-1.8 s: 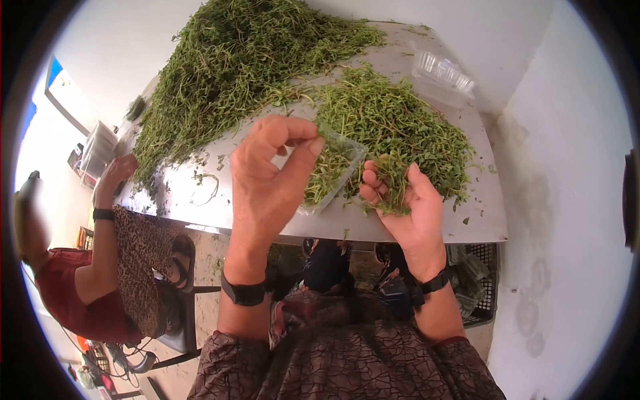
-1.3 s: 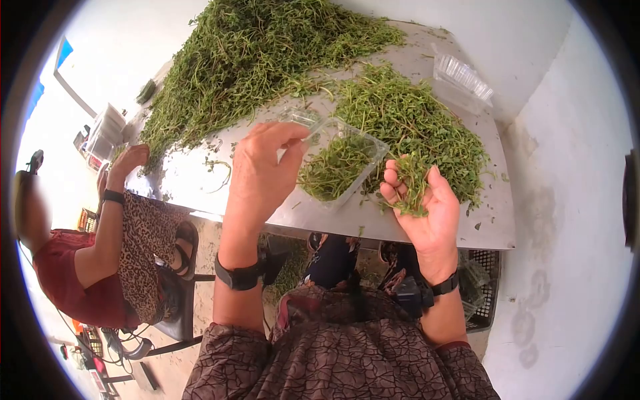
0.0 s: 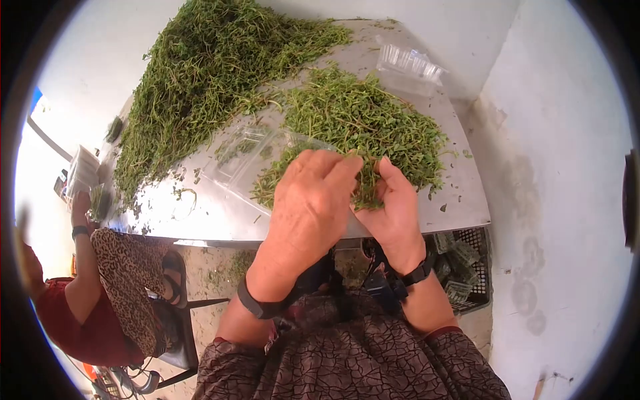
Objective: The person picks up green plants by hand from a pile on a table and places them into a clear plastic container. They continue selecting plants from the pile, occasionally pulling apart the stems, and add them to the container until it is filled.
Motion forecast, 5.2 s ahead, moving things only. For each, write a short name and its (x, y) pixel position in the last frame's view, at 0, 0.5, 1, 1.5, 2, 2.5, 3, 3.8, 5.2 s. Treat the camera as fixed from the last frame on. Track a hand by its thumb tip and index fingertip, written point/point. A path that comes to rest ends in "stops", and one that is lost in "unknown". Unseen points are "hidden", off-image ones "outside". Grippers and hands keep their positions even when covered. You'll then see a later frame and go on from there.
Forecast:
handful of green plant stems: (367, 183) (365, 182) (364, 181) (365, 180) (366, 179) (366, 172) (365, 175) (363, 177) (363, 170)
left hand: (343, 181)/(358, 161) (337, 167)/(348, 156) (250, 161)/(255, 154) (254, 177)/(260, 165) (271, 185)/(273, 178) (359, 197)/(356, 187) (355, 192)/(352, 188) (262, 147)/(258, 147) (351, 182)/(350, 179)
right hand: (385, 159)/(356, 156) (384, 158)/(355, 154) (384, 157)/(351, 154) (386, 158)/(352, 154) (387, 157)/(353, 153) (385, 157)/(342, 154) (384, 157)/(344, 152) (385, 156)/(351, 154) (385, 156)/(352, 153)

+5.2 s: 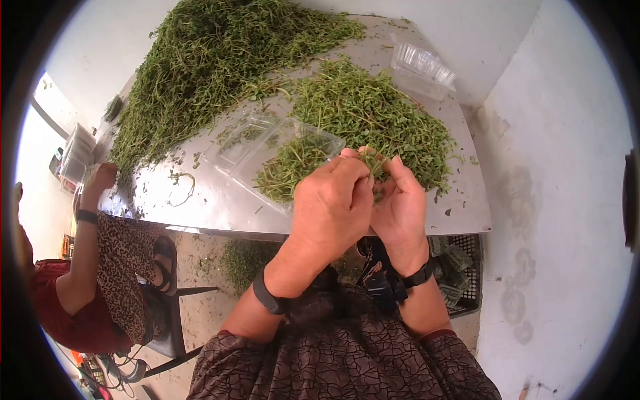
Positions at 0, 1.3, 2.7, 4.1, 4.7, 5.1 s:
handful of green plant stems: (375, 167) (374, 171) (370, 174) hidden (367, 182) (370, 183)
left hand: (363, 179)/(362, 176) (360, 179)/(359, 162) (341, 164)/(346, 157) (368, 184)/(367, 170) (282, 160)/(283, 158) (292, 205)/(281, 188)

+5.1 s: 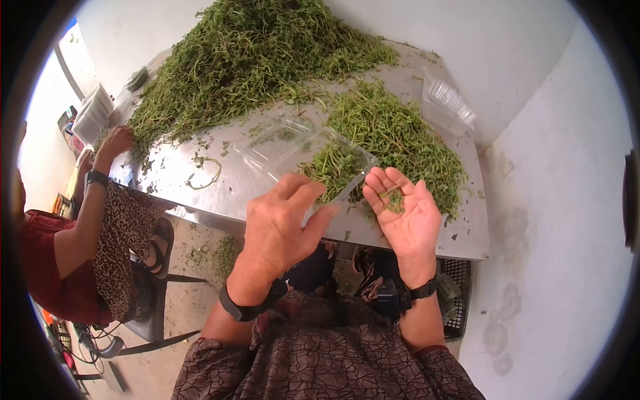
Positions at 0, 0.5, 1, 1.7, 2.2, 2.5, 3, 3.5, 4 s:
clear plastic clamshell container: (310, 157) (306, 160) (291, 159) stops
handful of green plant stems: (395, 200) (396, 200) (396, 200) (345, 163) hidden hidden hidden hidden hidden
green plant sprig: hidden hidden hidden hidden hidden hidden (413, 137) (402, 126) (309, 148)
left hand: (326, 208)/(321, 190) (313, 221)/(304, 204) (276, 209)/(270, 198) (280, 209)/(270, 180) (280, 209)/(261, 175) stops

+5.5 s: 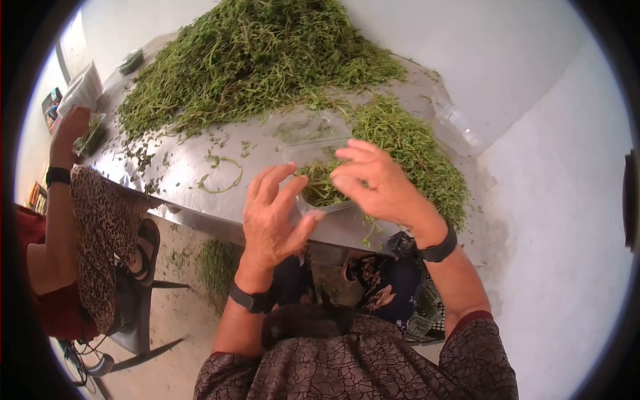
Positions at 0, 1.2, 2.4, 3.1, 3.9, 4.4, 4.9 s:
green plant sprig: hidden hidden (429, 157) (443, 136) (347, 160) hidden hidden
right hand: (336, 182)/(337, 182) (439, 162)/(438, 165) (431, 159)/(432, 158) (447, 135)/(446, 133) (362, 157)/(358, 154) (354, 168)/(352, 155) (340, 177)/(339, 162)

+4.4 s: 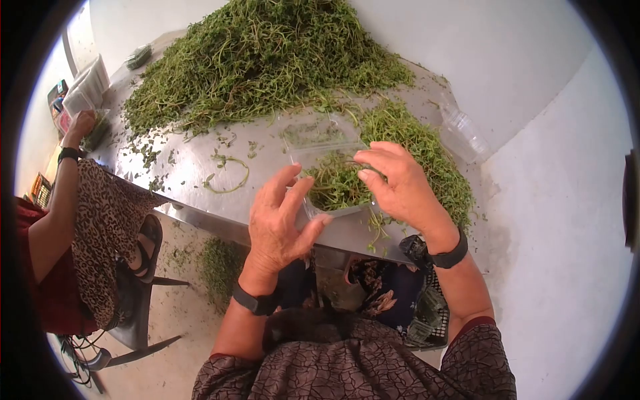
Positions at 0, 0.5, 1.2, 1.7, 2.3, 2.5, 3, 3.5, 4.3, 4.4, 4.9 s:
clear plastic clamshell container: (328, 165) (328, 165) (328, 165) (328, 165) (328, 165) (328, 165) (328, 165) (330, 161) (313, 152) stops
left hand: (325, 218)/(307, 181) (325, 218)/(310, 178) (347, 221)/(338, 178) (332, 217)/(331, 202) (358, 300)/(354, 291) (326, 279)/(326, 274) (369, 292)/(371, 283) (345, 211)/(359, 200) (385, 233)/(389, 216) (382, 231)/(382, 217) (375, 214)/(381, 213)
right hand: (363, 173)/(360, 160) (348, 182)/(348, 167) (408, 222)/(402, 205) (407, 223)/(400, 213) (413, 223)/(400, 214) (410, 223)/(402, 213) (412, 222)/(405, 211) (416, 224)/(407, 216) (419, 226)/(410, 219) stops

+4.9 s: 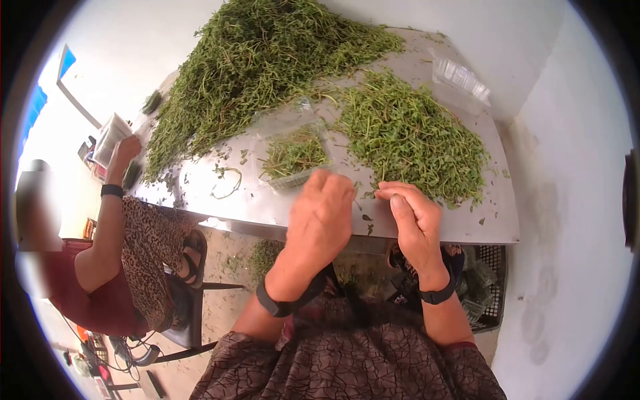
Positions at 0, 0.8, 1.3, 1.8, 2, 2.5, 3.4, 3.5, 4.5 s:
green plant sprig: hidden hidden hidden (417, 127) (423, 120) (390, 106) (315, 146) (313, 147) hidden
left hand: (342, 191)/(345, 189) (323, 260)/(325, 256) (324, 253)/(322, 250) (332, 251)/(329, 247) (333, 251)/(332, 244) (336, 246)/(339, 232) (337, 241)/(340, 220) (337, 241)/(340, 220) (338, 239)/(340, 214)
right hand: (393, 197)/(383, 193) (393, 194)/(384, 190) (422, 138)/(422, 132) (420, 130)/(426, 130) (424, 119)/(430, 123) (396, 101)/(401, 108) (321, 143)/(328, 141) (319, 146)/(326, 143) (296, 154)/(298, 148)

